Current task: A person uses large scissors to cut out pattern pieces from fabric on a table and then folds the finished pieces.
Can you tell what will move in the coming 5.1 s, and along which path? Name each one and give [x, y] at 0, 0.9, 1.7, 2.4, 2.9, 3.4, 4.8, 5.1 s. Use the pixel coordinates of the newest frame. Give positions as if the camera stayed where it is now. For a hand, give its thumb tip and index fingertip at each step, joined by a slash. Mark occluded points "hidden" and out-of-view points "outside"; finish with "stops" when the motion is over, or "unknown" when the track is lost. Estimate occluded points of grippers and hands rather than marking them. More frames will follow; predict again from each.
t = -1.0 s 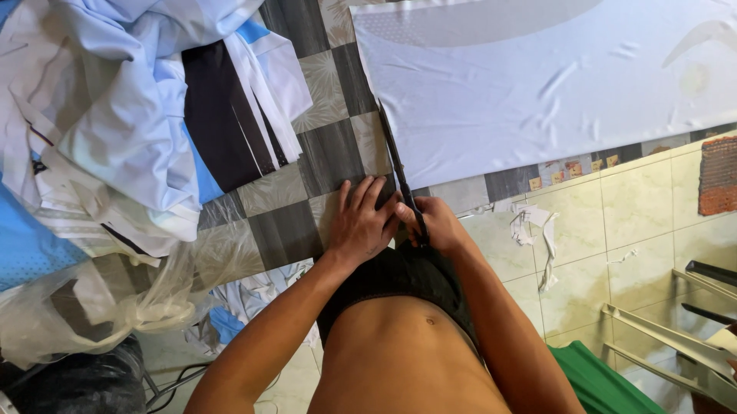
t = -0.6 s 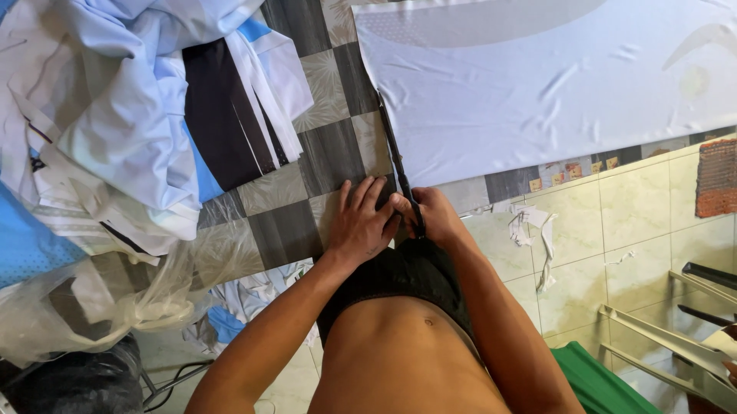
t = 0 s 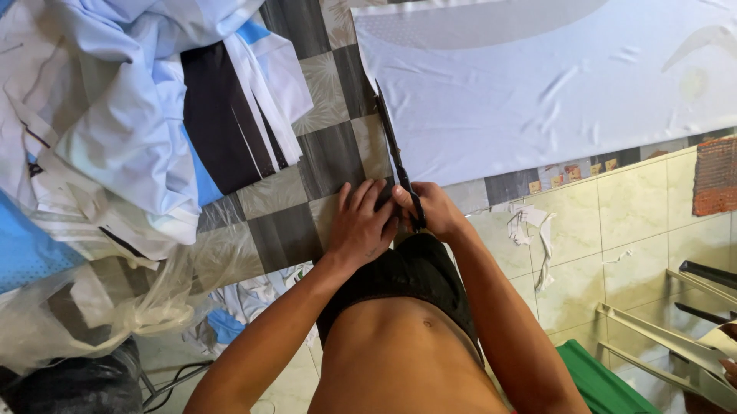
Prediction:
large black scissors: [396, 159] [394, 140] [389, 132] [402, 165] [398, 156] [397, 147] [393, 134] [392, 133]
left hand: [397, 218]/[398, 197] [395, 206]/[397, 190] [391, 203]/[391, 189] [371, 82]/[366, 68] [372, 84]/[363, 76] [371, 84]/[364, 81] [370, 99]/[368, 103] [369, 103]/[366, 106]
right hand: [391, 185]/[404, 209] [385, 167]/[400, 193] [382, 161]/[395, 185] [399, 189]/[408, 217] [390, 186]/[405, 208] [391, 174]/[403, 198] [388, 158]/[397, 188] [388, 160]/[398, 187]

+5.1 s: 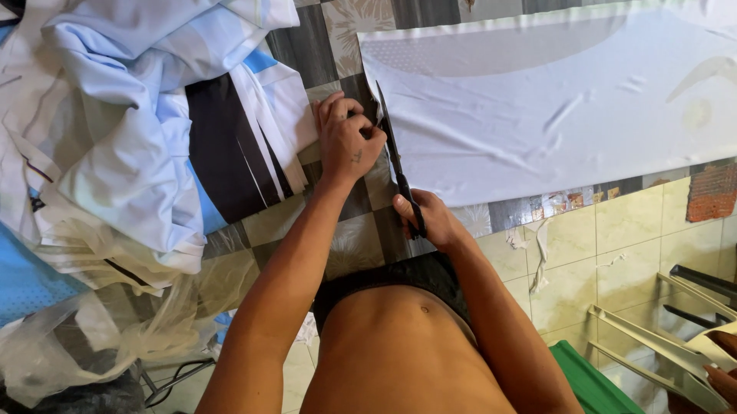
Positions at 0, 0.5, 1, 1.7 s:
large black scissors: [397, 164] [398, 166] [397, 158] [390, 136]
left hand: [374, 130]/[371, 133] [377, 115]/[370, 111] stops
right hand: [392, 194]/[401, 217] [390, 197]/[408, 220] [389, 190]/[402, 211] [382, 162]/[396, 188]

